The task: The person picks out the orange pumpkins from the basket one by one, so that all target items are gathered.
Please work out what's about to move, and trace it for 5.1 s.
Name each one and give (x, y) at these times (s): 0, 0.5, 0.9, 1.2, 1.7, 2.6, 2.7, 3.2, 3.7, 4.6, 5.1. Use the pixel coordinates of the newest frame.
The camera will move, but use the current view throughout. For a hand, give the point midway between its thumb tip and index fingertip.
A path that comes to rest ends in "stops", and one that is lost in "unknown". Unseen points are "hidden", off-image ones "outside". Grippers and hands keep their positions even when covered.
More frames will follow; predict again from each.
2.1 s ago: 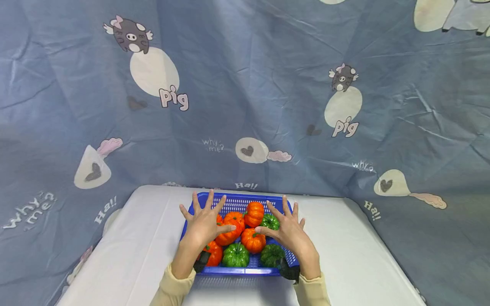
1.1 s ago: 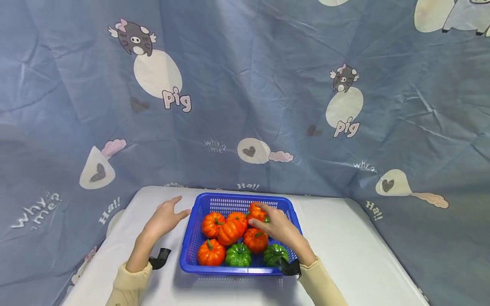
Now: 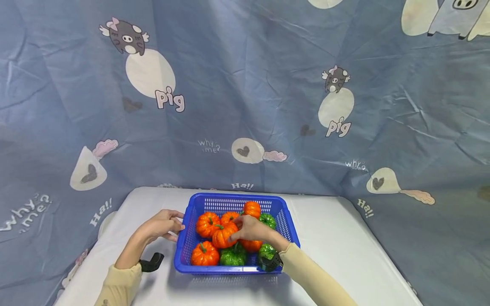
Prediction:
orange pumpkin: (224, 235) (241, 231) (278, 215) (303, 212) (312, 218) (311, 223) stops
orange pumpkin: (252, 211) (252, 211) (252, 211) (252, 211) (252, 211) (252, 211) (252, 211) (252, 211) (248, 214) (262, 211) (316, 205)
right hand: (225, 232) (242, 229) (279, 215) (302, 213) (311, 220) (312, 219) (308, 214) (270, 205) (242, 210) (258, 208) (313, 203)

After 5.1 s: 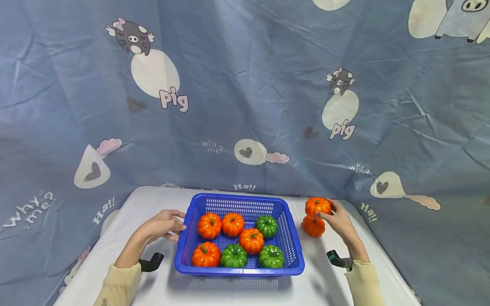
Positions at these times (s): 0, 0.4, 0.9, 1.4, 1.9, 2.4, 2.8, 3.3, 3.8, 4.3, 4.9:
orange pumpkin: (318, 208) (339, 221) (338, 230) stops
orange pumpkin: (251, 241) (251, 241) (251, 241) (251, 241) (251, 241) (251, 241) (250, 241) (249, 241) (253, 234) (285, 221) (329, 238)
right hand: (315, 206) (337, 219) (339, 230) (330, 216) (269, 218) (249, 232) (246, 235) (245, 241) (249, 233) (280, 220) (323, 236)

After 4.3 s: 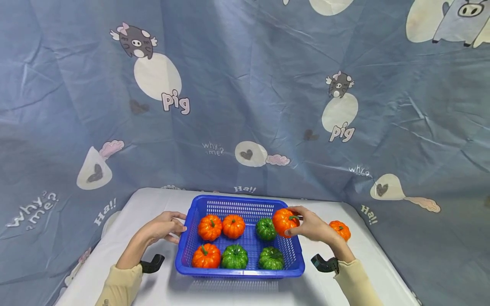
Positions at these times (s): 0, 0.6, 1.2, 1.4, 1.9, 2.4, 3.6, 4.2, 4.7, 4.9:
orange pumpkin: (286, 223) (329, 240) (329, 247) stops
orange pumpkin: (233, 226) (233, 226) (233, 226) (233, 226) (233, 226) (233, 226) (269, 218) (337, 227) (359, 249) (356, 250)
right hand: (280, 221) (323, 238) (323, 238) (312, 226) (257, 213) (231, 223) (267, 215) (335, 228) (356, 247) (354, 250)

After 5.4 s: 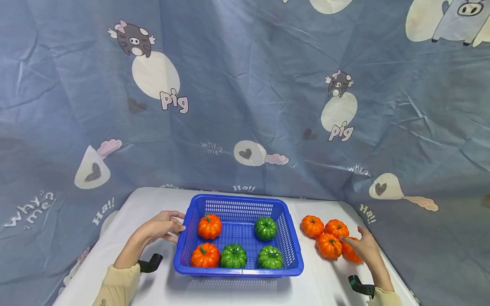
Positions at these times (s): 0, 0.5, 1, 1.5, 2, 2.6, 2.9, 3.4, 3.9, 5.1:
orange pumpkin: (210, 227) (210, 227) (210, 227) (209, 226) (209, 226) (228, 220) (265, 218) (327, 245) (349, 267) (349, 264)
right hand: (344, 233) (282, 209) (231, 212) (209, 224) (206, 229) (226, 219) (264, 217) (327, 244) (350, 266) (246, 222)

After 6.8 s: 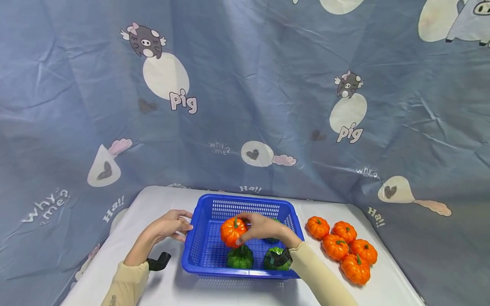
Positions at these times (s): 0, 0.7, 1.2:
orange pumpkin: (234, 233) (326, 235) (323, 259)
right hand: (230, 232) (322, 234) (321, 258)

